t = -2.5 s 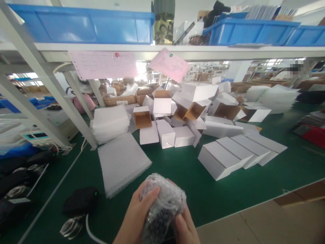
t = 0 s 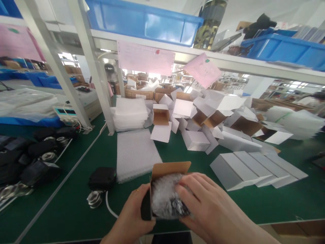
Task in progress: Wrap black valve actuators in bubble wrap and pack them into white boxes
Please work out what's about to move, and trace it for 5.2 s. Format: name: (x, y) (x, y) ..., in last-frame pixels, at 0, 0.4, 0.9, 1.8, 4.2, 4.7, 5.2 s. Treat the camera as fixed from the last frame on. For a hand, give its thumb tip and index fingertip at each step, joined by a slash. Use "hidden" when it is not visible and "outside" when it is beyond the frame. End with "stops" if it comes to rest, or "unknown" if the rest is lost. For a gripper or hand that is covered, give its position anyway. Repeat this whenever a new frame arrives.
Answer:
white cardboard box: (168, 193) (169, 194) (169, 193) (170, 195) (232, 164) (265, 163) (250, 174)
white cardboard box: (232, 171) (232, 171) (232, 171) (232, 171) (232, 171) (277, 159) (275, 162)
white cardboard box: (253, 169) (253, 169) (253, 169) (253, 169) (253, 169) (290, 158) hidden
white cardboard box: (271, 169) (271, 169) (271, 169) (271, 169) (271, 169) (302, 157) hidden
white cardboard box: (289, 169) (289, 169) (289, 169) (289, 169) (289, 169) (316, 156) hidden
left hand: (147, 218)/(153, 186) (147, 219)/(153, 187) (150, 219)/(150, 181) (152, 217)/(160, 205) unknown
right hand: (180, 203)/(174, 192) (182, 206)/(180, 212) (194, 187)/(191, 179) (176, 192)/(169, 180) (222, 171)/(225, 159) (262, 168)/(267, 160) unknown

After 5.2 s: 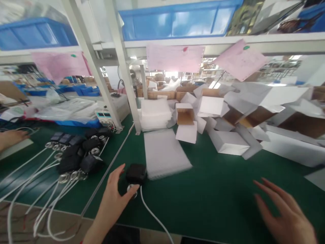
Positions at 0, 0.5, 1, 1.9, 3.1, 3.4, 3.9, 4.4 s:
black valve actuator with white cable: (136, 174) (149, 188) (173, 208) (170, 220) (186, 207) (187, 210) (179, 217) (166, 220)
left hand: (136, 181)/(125, 165) (150, 184)/(144, 172) (178, 227)/(169, 187) (169, 241)/(168, 197) (172, 228)/(170, 193) (170, 228)/(172, 197) (166, 214)/(168, 193) (164, 202)/(164, 196)

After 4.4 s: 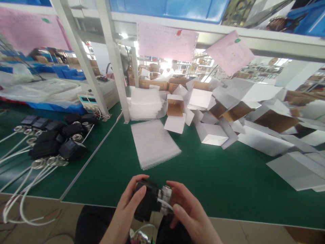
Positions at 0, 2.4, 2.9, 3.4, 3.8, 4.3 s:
black valve actuator with white cable: (146, 200) (143, 202) (143, 190) (143, 194) (161, 190) (197, 168)
left hand: (144, 183)/(146, 180) (148, 186)/(150, 184) (139, 177)/(139, 174) (145, 179)/(145, 177) (154, 167)/(158, 175) (156, 157)/(157, 163)
right hand: (172, 203)/(166, 184) (165, 185)/(176, 196) (168, 198)/(164, 213) (167, 194)/(173, 215) (174, 200)/(171, 189) (205, 179)/(198, 173)

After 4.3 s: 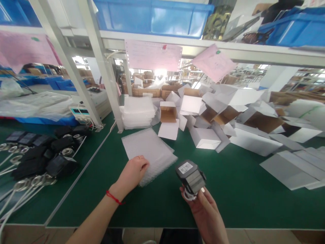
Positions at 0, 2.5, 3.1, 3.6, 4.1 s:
black valve actuator with white cable: (191, 177) (97, 202) (101, 201) (109, 212) (129, 211)
bubble wrap bag: (149, 155) (108, 211) (106, 207) (117, 213) (130, 209)
left hand: (150, 168)/(151, 174) (100, 235)/(115, 223) (90, 232)/(102, 227) (110, 228)/(119, 200) (126, 221)/(126, 200)
right hand: (199, 189)/(193, 182) (131, 194)/(126, 200) (129, 217)/(119, 225) (134, 207)/(134, 216) (144, 222)/(138, 193)

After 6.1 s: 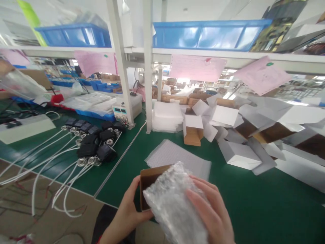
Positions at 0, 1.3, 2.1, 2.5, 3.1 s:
black valve actuator with white cable: (175, 207) (154, 195) hidden hidden hidden
bubble wrap bag: (175, 205) (154, 195) hidden hidden hidden
white cardboard box: (154, 188) (162, 191) (164, 195) (161, 203) (164, 196)
left hand: (153, 206)/(143, 176) (153, 219)/(146, 181) (150, 208)/(155, 206) (143, 210)/(146, 193) (153, 212)/(164, 196)
right hand: (189, 208)/(185, 191) (172, 211)/(167, 214) (161, 200)/(156, 188) (168, 222)/(159, 200) (166, 216)/(159, 197)

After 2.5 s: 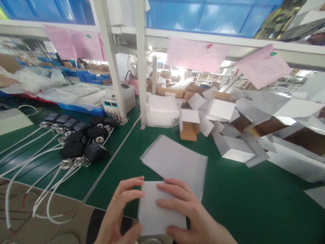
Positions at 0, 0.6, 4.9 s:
white cardboard box: (160, 208) (163, 201) hidden
black valve actuator with white cable: (73, 150) (73, 150) (131, 174)
left hand: (139, 220)/(143, 199) (151, 219)/(163, 201) (129, 179)/(131, 161)

